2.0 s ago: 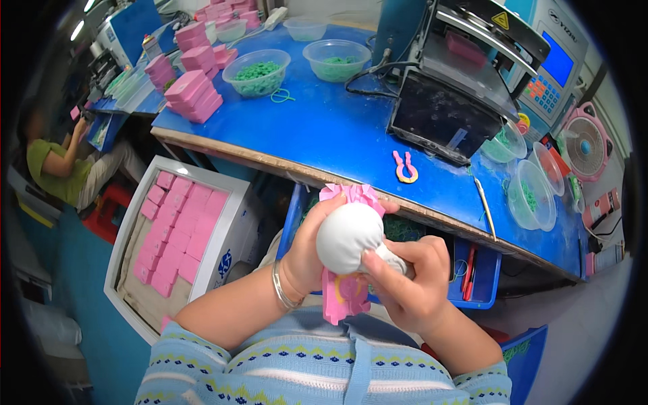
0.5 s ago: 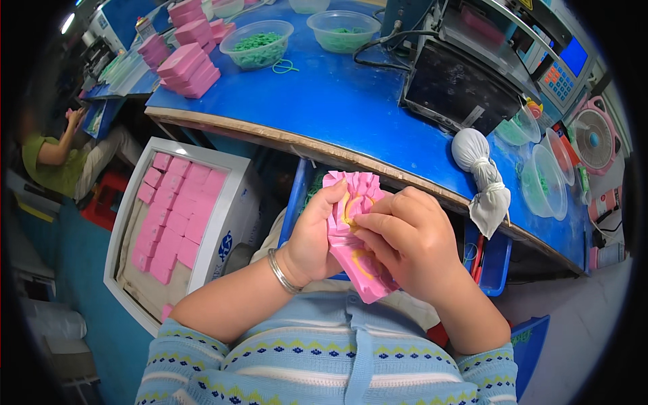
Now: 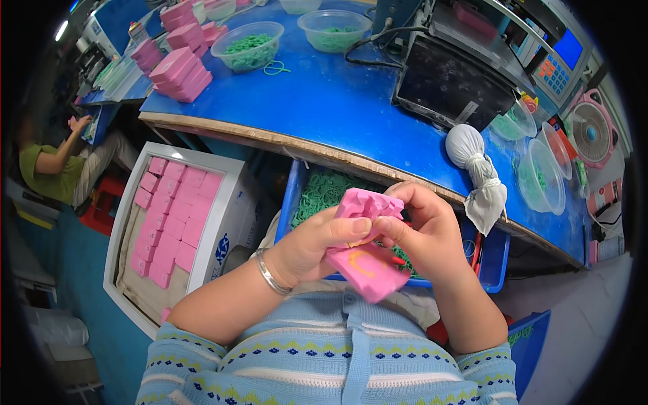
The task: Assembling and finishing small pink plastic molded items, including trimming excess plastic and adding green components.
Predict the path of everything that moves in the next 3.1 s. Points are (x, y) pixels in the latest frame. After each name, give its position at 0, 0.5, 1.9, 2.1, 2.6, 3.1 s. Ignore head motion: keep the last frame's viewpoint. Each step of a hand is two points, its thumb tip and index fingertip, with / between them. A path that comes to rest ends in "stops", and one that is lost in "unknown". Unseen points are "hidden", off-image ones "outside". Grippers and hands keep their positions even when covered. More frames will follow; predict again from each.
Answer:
pink rubber mold: (367, 243) (374, 245) (380, 221) (384, 217) (384, 234) (387, 219)
left hand: (370, 214)/(386, 215) (368, 239)/(368, 219) (365, 226)/(373, 194) (359, 225)/(370, 197) (367, 261)/(377, 212) (377, 251)/(384, 173)
right hand: (376, 225)/(379, 210) (378, 245)/(397, 235) (395, 223)/(390, 205) (391, 230)/(397, 205) (408, 229)/(399, 209) (500, 109)/(447, 107)

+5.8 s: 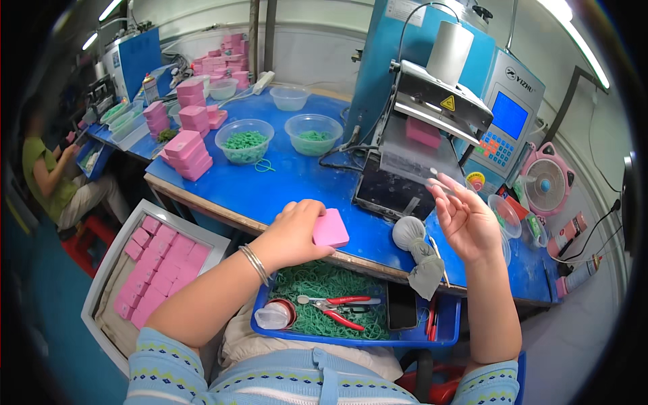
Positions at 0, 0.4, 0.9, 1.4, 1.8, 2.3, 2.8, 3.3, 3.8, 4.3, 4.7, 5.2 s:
pink rubber mold: (329, 229) (166, 205) (141, 307) (148, 317) stops
pink rubber mold: hidden hidden (150, 368) (150, 368) (215, 354) (323, 309) (336, 302) (328, 301) (318, 319) (303, 314) (302, 314) (319, 312)
pink and yellow U-shaped mold insert: hidden hidden hidden hidden hidden hidden (340, 298) (327, 301) (314, 303) (301, 305) (296, 314) (322, 303)
green wax ring: hidden hidden hidden hidden hidden hidden (340, 300) (328, 305) (313, 305) (299, 305) (319, 291) (343, 274)
left hand: (328, 250)/(323, 214) (182, 223)/(154, 191) (160, 319)/(140, 298) (154, 344)/(149, 341) (156, 329)/(146, 320) (319, 336)/(326, 281) (321, 340)/(319, 272) (329, 333)/(308, 262) (307, 291)/(337, 298) (285, 260)/(320, 280) (283, 262)/(315, 281) (310, 308)/(310, 296)
right hand: (459, 179)/(438, 173) (458, 171)/(443, 178) (474, 175)/(462, 171) (476, 175)/(465, 170) (424, 226)/(418, 240) (300, 311)/(320, 292) (372, 270)/(331, 282) (356, 276)/(328, 286) (322, 327)/(336, 303) (308, 317)/(317, 275) (301, 325)/(307, 310) (313, 312)/(318, 300)

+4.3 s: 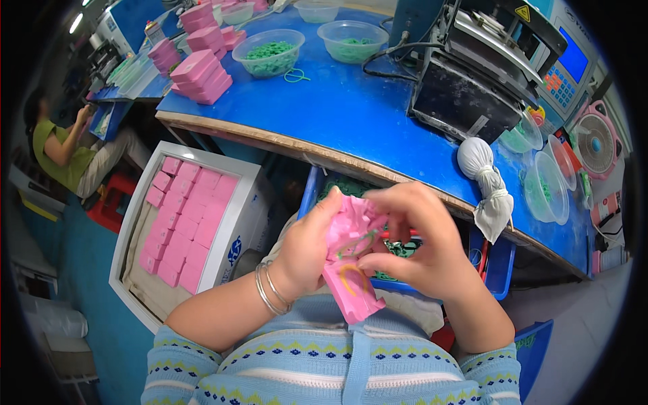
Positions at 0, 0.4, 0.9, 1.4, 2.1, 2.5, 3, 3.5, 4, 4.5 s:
pink rubber mold: (353, 255) (353, 255) (375, 253) (372, 234) (361, 123) stops
pink and yellow U-shaped mold insert: (354, 246) (348, 258) (380, 243) (449, 182) (396, 217) (329, 233) (333, 246) stops
green wax ring: (352, 246) (379, 228) (411, 205) (440, 183) (384, 213) (324, 215) (339, 229) (344, 235) (343, 236) (337, 231)
red-handled cutting pliers: (398, 239) (398, 239) (398, 239) (398, 239) (387, 241) (381, 241) (391, 241) (379, 246) (376, 258) (370, 250)
left hand: (334, 186)/(378, 212) (330, 188)/(371, 213) (365, 249)/(365, 234) (347, 216)/(351, 214) (399, 232)/(402, 190) (328, 225)/(331, 197) (335, 241)/(347, 216) (339, 247)/(351, 225) (335, 241)/(351, 226) (332, 236)/(350, 219)
right hand: (364, 263)/(379, 206) (353, 273)/(363, 253) (368, 255)/(376, 240) (460, 180)/(449, 178) (389, 241)/(408, 219) (383, 264)/(392, 251) (397, 254)/(403, 256) (384, 262)/(396, 261) (382, 269)/(395, 281) (376, 270)/(397, 264)

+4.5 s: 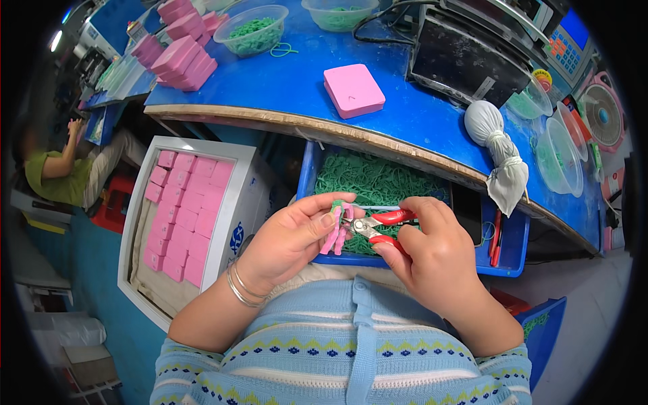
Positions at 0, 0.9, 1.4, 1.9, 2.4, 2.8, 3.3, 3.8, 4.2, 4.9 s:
pink and yellow U-shaped mold insert: (335, 231) (360, 230) (370, 237) (381, 235) (382, 242) (379, 240) (380, 241) (379, 227) (372, 237) (387, 285)
green wax ring: (337, 210) (347, 227) (359, 230) (368, 236) (367, 246) (371, 247) (375, 236) (377, 222) (369, 227) (347, 225)
red-handled cutting pliers: (375, 228) hidden hidden hidden hidden hidden (388, 220) stops
left hand: (331, 215)/(351, 195) (349, 226)/(346, 220) (349, 231)/(348, 224) (357, 237)/(358, 223) (357, 254)/(357, 236) (357, 255)/(359, 235) (354, 239)/(350, 227) (344, 236)/(332, 237) (356, 239)/(344, 244) (355, 235)/(352, 234)
right hand: (382, 249)/(405, 241) (377, 226)/(371, 217) (376, 242)/(370, 232) (376, 238)/(372, 227) (378, 248)/(375, 240) (383, 245)/(382, 240) (382, 226)/(382, 226) (383, 215)/(380, 219) (380, 218)/(378, 214) (378, 243)/(373, 251)

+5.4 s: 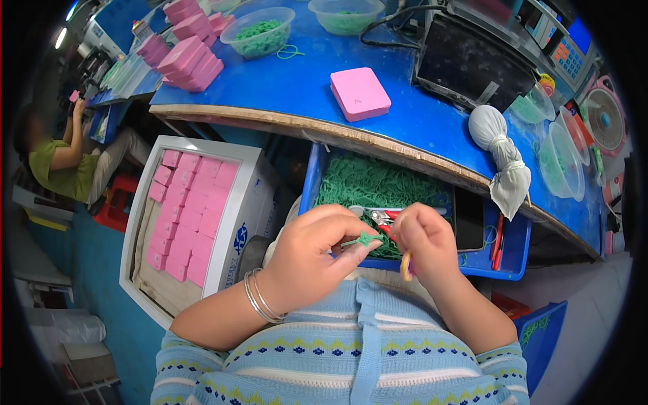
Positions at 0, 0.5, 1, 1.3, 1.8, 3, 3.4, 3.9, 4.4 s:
pink and yellow U-shaped mold insert: (407, 266) (402, 276) (395, 287) (391, 291) (390, 291) hidden (431, 119) stops
green wax ring: (362, 240) (377, 252) (387, 260) (386, 262) (376, 259) (347, 221) (355, 239) (362, 252) (370, 266)
wooden-handled craft knife: hidden hidden hidden hidden hidden (531, 196) (540, 208) (553, 226) (464, 317)
left hand: (363, 252)/(367, 238) (367, 269)/(376, 236) (363, 267)/(378, 255) (362, 265)/(376, 255) (353, 257)/(368, 251) (339, 245)/(337, 235) (353, 253)/(354, 241) (367, 275)/(365, 263) (362, 281)/(364, 271)
right hand: (398, 216)/(393, 234) (384, 254)/(387, 242) (388, 257)/(388, 249) (385, 260)/(380, 255) (383, 258)/(378, 253) (415, 147)/(424, 135) (526, 179)/(531, 173) (554, 234)/(548, 203) (418, 313)/(432, 294)

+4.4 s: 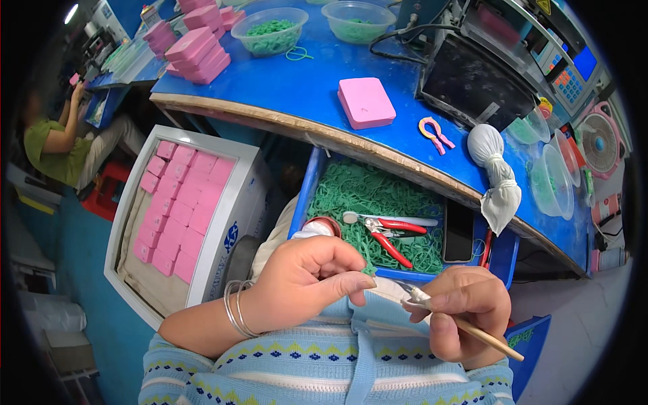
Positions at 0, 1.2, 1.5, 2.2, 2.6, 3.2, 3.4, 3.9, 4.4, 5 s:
wooden-handled craft knife: (458, 320) (420, 338) (421, 338) (421, 337) (422, 336) (428, 330) (426, 330) (433, 325) (439, 319) (441, 319)
right hand: (414, 315)/(430, 296) (387, 318)/(390, 303) (386, 318)/(391, 303) (385, 316)/(390, 302) (387, 315)/(389, 302) (387, 315)/(391, 298) (386, 312)/(392, 297) (397, 316)/(394, 304) (402, 311)/(402, 296) (402, 310)/(401, 297)

